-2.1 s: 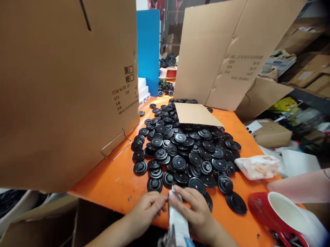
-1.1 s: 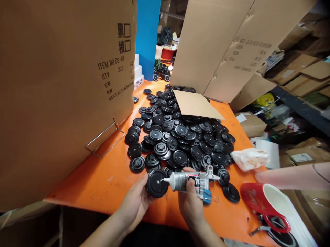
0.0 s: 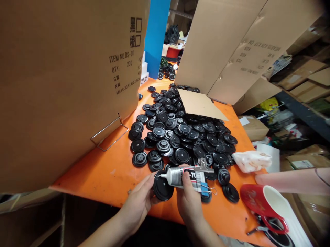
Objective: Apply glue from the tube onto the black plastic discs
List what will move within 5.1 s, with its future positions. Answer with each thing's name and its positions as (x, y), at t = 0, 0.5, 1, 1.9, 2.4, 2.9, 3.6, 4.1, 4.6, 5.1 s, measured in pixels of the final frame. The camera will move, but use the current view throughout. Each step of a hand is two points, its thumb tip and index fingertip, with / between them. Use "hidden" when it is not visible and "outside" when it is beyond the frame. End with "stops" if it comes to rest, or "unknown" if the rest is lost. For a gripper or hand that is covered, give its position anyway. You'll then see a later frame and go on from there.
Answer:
glue tube with binder clips: (186, 177) (187, 181) (184, 178) (185, 178) (184, 178) (182, 178) (181, 176) (181, 174) (181, 169) (180, 164)
black plastic disc: (163, 185) (163, 187) (163, 185) (164, 183) (165, 183) (162, 183) (162, 181) (158, 179) (143, 173) (130, 165)
left hand: (154, 176)/(162, 171) (153, 177)/(163, 173) (153, 177)/(161, 173) (154, 176)/(162, 173) (155, 177)/(163, 174) (154, 175)/(161, 173) (155, 178)/(160, 172) (155, 179)/(156, 169) (140, 171)/(139, 162) (133, 147)/(132, 140)
right hand: (186, 172)/(183, 168) (184, 175)/(182, 170) (179, 174)/(182, 167) (180, 173)/(181, 168) (179, 174)/(181, 167) (177, 173)/(179, 167) (177, 172)/(177, 168) (175, 174)/(176, 171) unknown

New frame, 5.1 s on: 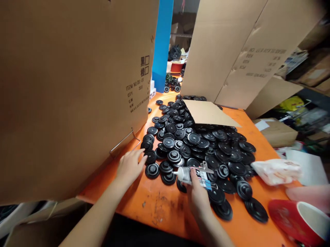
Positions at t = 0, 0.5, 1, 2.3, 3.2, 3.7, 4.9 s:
glue tube with binder clips: (192, 176) (196, 178) (190, 179) (192, 184) (194, 182) (189, 182) (197, 172)
black plastic disc: (143, 176) (133, 170) stops
black plastic disc: (150, 157) (158, 170) (171, 185) (172, 186) (172, 185) (166, 180) (133, 152)
black plastic disc: (146, 146) (146, 146) (146, 146) (146, 146) (146, 146) (146, 146) (163, 166)
left hand: (145, 159)/(144, 152) (160, 164)/(161, 162) (163, 174)/(170, 171) (166, 178)/(170, 176) (169, 185)/(168, 174) (166, 182)/(164, 170) (157, 155)/(163, 157)
right hand: (192, 170)/(188, 168) (196, 171)/(189, 168) (188, 173)/(189, 166) (188, 178)/(187, 175) (188, 178)/(187, 175) (183, 179)/(183, 176) (197, 166)/(191, 163)

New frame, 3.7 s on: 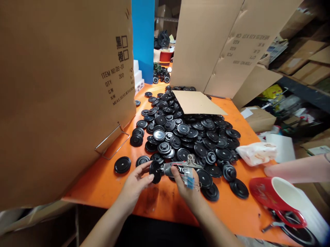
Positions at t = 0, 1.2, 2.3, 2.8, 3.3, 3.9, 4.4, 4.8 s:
glue tube with binder clips: (178, 172) (186, 161) (179, 166) (180, 167) (181, 167) (182, 166) (183, 168) (186, 161)
black plastic disc: (155, 172) (121, 147) stops
black plastic disc: (136, 141) (153, 158) (160, 174) (161, 173) (163, 172) (164, 171) (159, 168) (145, 159)
left hand: (155, 174)/(153, 162) (146, 148)/(153, 150) (152, 163)/(158, 161) (154, 164)/(159, 161) (156, 167)/(161, 162) (158, 170)/(161, 165) (158, 171)/(156, 160) (141, 153)/(145, 150)
right hand: (173, 169)/(173, 166) (186, 155)/(181, 153) (175, 161)/(176, 153) (177, 162)/(174, 159) (177, 162)/(172, 160) (179, 160)/(175, 158) (177, 167)/(177, 164) (183, 155)/(183, 151)

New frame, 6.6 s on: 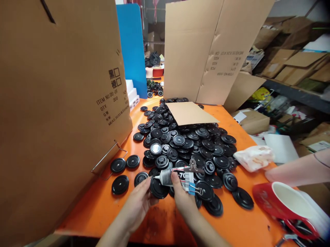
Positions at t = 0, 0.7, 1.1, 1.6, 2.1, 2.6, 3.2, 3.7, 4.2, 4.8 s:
glue tube with binder clips: (177, 179) (178, 181) (177, 181) (176, 180) (177, 179) (177, 178) (184, 169) (191, 167) (181, 169) (175, 177)
black plastic disc: (159, 187) (160, 188) (159, 187) (159, 188) (159, 185) (156, 182) (131, 147) stops
black plastic disc: (138, 137) (138, 137) (138, 137) (138, 137) (138, 137) (138, 137) (138, 137) (139, 137) (146, 173) (157, 186)
left hand: (152, 179)/(158, 180) (153, 185)/(158, 178) (152, 184)/(156, 177) (152, 182)/(156, 176) (153, 185)/(157, 177) (152, 185)/(150, 173) (129, 145)/(132, 143) (142, 131)/(141, 130) (146, 166)/(149, 164) (149, 177)/(158, 176)
right hand: (173, 172)/(175, 164) (172, 176)/(173, 172) (172, 175)/(171, 169) (172, 173)/(172, 165) (173, 172)/(169, 171) (172, 174)/(171, 173) (182, 163)/(183, 158) (189, 161)/(190, 157) (181, 161)/(178, 157) (171, 170)/(173, 162)

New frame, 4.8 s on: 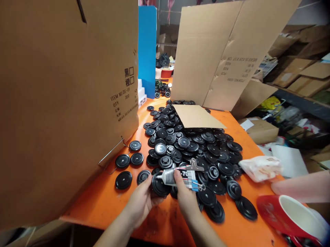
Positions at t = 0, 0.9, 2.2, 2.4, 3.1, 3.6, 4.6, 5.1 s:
glue tube with binder clips: (179, 178) (181, 181) (180, 185) (178, 182) (179, 179) (182, 179) (182, 178) (186, 171)
black plastic disc: (161, 185) (163, 186) (157, 183) (156, 184) (158, 185) (156, 184) (148, 180) (152, 182)
left hand: (153, 176)/(162, 176) (156, 180)/(161, 175) (154, 188)/(153, 173) (152, 185)/(152, 174) (150, 183)/(153, 175) (148, 183)/(151, 174) (140, 180)/(145, 174) (146, 181)/(150, 174)
right hand: (176, 170)/(177, 163) (177, 175)/(174, 172) (173, 179)/(172, 183) (173, 178)/(171, 180) (176, 173)/(175, 179) (182, 170)/(179, 178) (184, 169)/(176, 178) (188, 164)/(181, 166)

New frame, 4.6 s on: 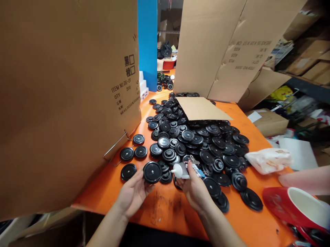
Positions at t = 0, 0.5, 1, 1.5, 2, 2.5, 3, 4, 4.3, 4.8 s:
glue tube with binder clips: (187, 170) (191, 163) (183, 167) (194, 147) (189, 168) (189, 171) (189, 172) (197, 171) (196, 172) (195, 172)
black plastic disc: (152, 172) (156, 174) (161, 178) (160, 182) (160, 181) (159, 181) (157, 177) (152, 188) stops
left hand: (145, 172)/(149, 166) (150, 173)/(154, 167) (155, 175)/(158, 168) (154, 176)/(159, 170) (153, 175)/(159, 169) (153, 175)/(159, 169) (151, 173)/(156, 167) (146, 185)/(150, 178) stops
right hand: (188, 162)/(181, 170) (193, 157)/(186, 158) (183, 160)/(177, 159) (197, 139)/(189, 140) (189, 160)/(183, 165) (188, 164)/(185, 169) (188, 165)/(184, 169) (197, 163)/(191, 165) stops

